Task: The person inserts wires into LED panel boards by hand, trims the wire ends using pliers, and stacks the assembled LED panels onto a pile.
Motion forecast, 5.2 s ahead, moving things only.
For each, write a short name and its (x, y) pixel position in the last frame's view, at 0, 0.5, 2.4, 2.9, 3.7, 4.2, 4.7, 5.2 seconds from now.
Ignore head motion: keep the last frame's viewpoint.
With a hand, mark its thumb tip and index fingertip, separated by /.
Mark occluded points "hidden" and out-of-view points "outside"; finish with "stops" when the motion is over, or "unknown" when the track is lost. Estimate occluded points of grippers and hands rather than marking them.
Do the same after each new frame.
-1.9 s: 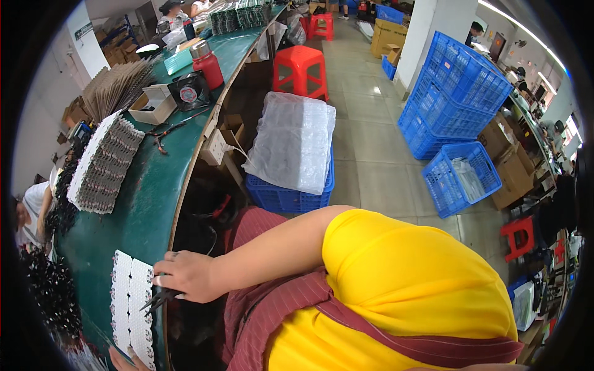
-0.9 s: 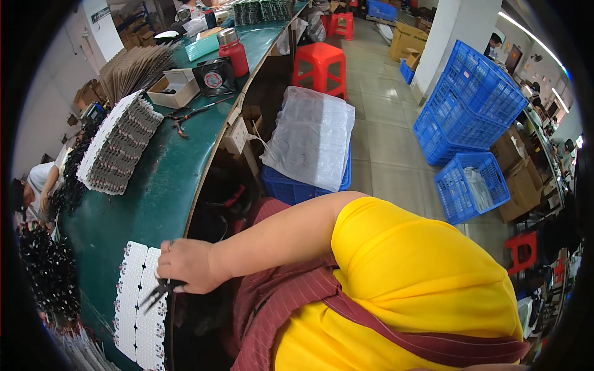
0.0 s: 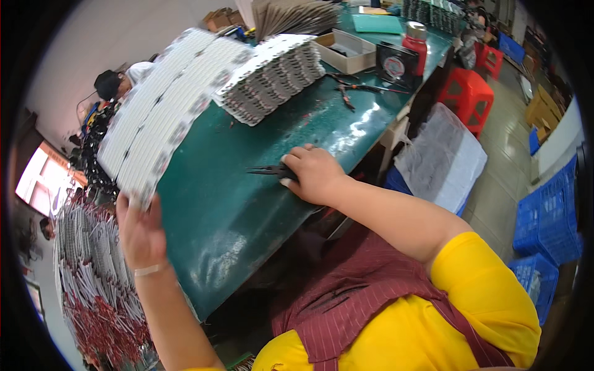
white LED panel with trimmed wires: (165, 104) (245, 52) (250, 58) (250, 58) (250, 58) (250, 58) hidden hidden
white LED panel with red and white wires: hidden hidden hidden hidden hidden (114, 245) (232, 235) (234, 247)
black needle-nose pliers: (278, 171) (273, 165) (275, 169) (289, 165) (277, 168) (285, 162) (291, 186) (291, 186)
left hand: (132, 196)/(130, 184) (206, 85)/(205, 80) unknown
right hand: (286, 182)/(289, 165) (282, 182)/(284, 163) (279, 177)/(284, 162) (297, 168)/(298, 153) (291, 168)/(290, 151) (297, 158)/(294, 149) (290, 235)/(295, 238) (320, 258)/(326, 265)

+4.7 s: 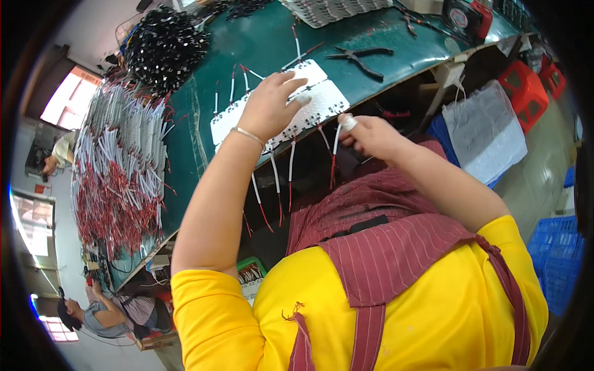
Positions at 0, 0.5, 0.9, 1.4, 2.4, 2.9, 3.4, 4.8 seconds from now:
white LED panel with red and white wires: (280, 109) (280, 119) (282, 119) (280, 121) (281, 120) (279, 118) (284, 117) (297, 107)
left hand: (308, 101)/(307, 80) (346, 135)/(342, 100) (350, 117)/(345, 101) (338, 114)/(342, 102) (323, 136)/(323, 109) (309, 125)/(319, 108) (292, 153)/(305, 123) (293, 155)/(303, 120)
right hand: (340, 120)/(341, 131) (362, 155)/(365, 166) (356, 146)/(359, 150) (345, 125)/(350, 133) (326, 156)/(328, 155) (323, 138)/(324, 143) (322, 160)/(320, 172) (311, 200)/(310, 207)

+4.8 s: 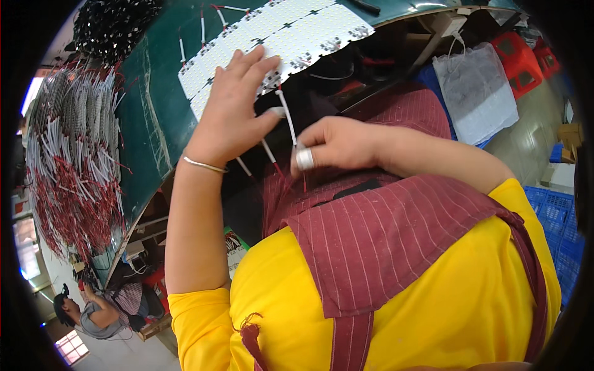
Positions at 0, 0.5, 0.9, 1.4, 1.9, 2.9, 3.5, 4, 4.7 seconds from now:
white LED panel with red and white wires: (267, 45) (271, 36) (277, 39) (276, 39) (287, 35) (292, 27) stops
left hand: (265, 105)/(276, 60) (262, 68)/(276, 46) (289, 83)/(300, 58) (290, 112)/(279, 66) (287, 76)/(291, 65) (283, 71)/(288, 66) (264, 85)/(277, 60) (262, 77)/(274, 53) (244, 121)/(257, 78)
right hand: (293, 161)/(292, 170) (286, 85)/(282, 89) (313, 99)/(318, 108) (304, 157)/(307, 162) (307, 86)/(313, 96) (297, 79)/(300, 77) (287, 97)/(296, 109) (279, 98)/(289, 110) (274, 173)/(275, 182)

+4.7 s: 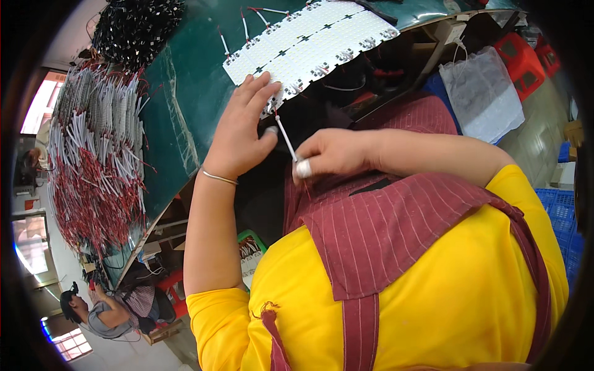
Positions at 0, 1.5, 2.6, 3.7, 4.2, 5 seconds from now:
white LED panel with red and white wires: (304, 41) (309, 41) (310, 36) (315, 39) (304, 47) (289, 61)
black needle-nose pliers: (375, 9) (362, 3) (324, 106) (344, 91) (362, 88) (362, 91)
left hand: (267, 125)/(279, 86) (278, 124)/(277, 87) (283, 98)/(283, 74) (314, 89)/(300, 56) (301, 111)/(298, 62) (298, 103)/(303, 56)
right hand: (295, 171)/(295, 181) (368, 7)/outside (340, 121)/(337, 99) (365, 106)/(361, 97) (380, 103)/(380, 86) (381, 107)/(382, 92)

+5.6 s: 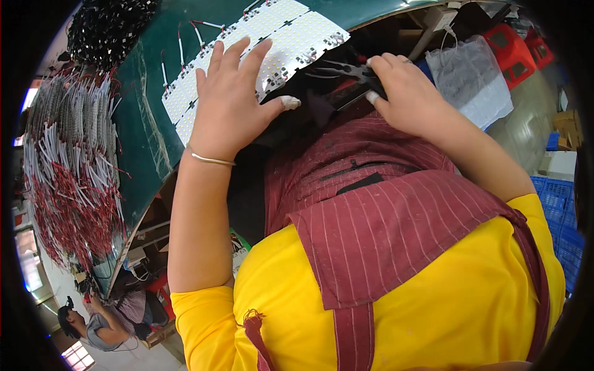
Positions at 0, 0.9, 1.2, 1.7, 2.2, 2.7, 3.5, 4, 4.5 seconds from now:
white LED panel with red and white wires: (251, 61) (235, 74) (240, 75) (244, 64) outside (231, 48) (222, 83) (225, 56) (244, 31)
black needle-nose pliers: (353, 72) (357, 81) (347, 83) (393, 77) (380, 116) (378, 59) outside stops
left hand: (275, 99)/(268, 46) (297, 95)/(297, 45) (289, 94)/(306, 51) (248, 135)/(243, 69) (125, 92)/(144, 28) (249, 119)/(231, 70) (226, 143)/(225, 107) (285, 171)/(274, 145) (194, 58)/(205, 48)
right hand: (371, 94)/(374, 74) (381, 101)/(382, 86) (370, 96)/(365, 84) (402, 97)/(406, 80) (391, 130)/(391, 114) (386, 83)/(391, 56) (338, 35)/(336, 61) (330, 63)/(308, 67) (334, 82)/(320, 79)

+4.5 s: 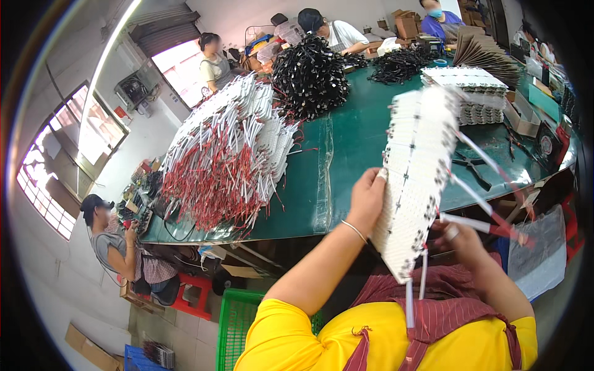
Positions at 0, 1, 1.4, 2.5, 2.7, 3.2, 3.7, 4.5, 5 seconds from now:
white LED panel with red and white wires: (414, 176) (390, 192) (393, 191) (394, 195) (395, 194) (396, 195) (398, 193) (406, 194) (411, 194)
left hand: (382, 174)/(388, 171) (441, 229)/(450, 196) (445, 224)/(450, 200) (443, 210)/(453, 199) (446, 210)/(453, 199) (447, 214)/(454, 201) (445, 210)/(454, 201) (442, 207)/(448, 203) (441, 204)/(450, 196)
right hand: (444, 232)/(437, 227) (452, 239)/(450, 253) (440, 245)/(442, 252) (429, 253)/(427, 254) (446, 230)/(442, 230) (448, 233)/(446, 235) (448, 233)/(448, 232) (435, 221)/(434, 221) (435, 224)/(433, 223)

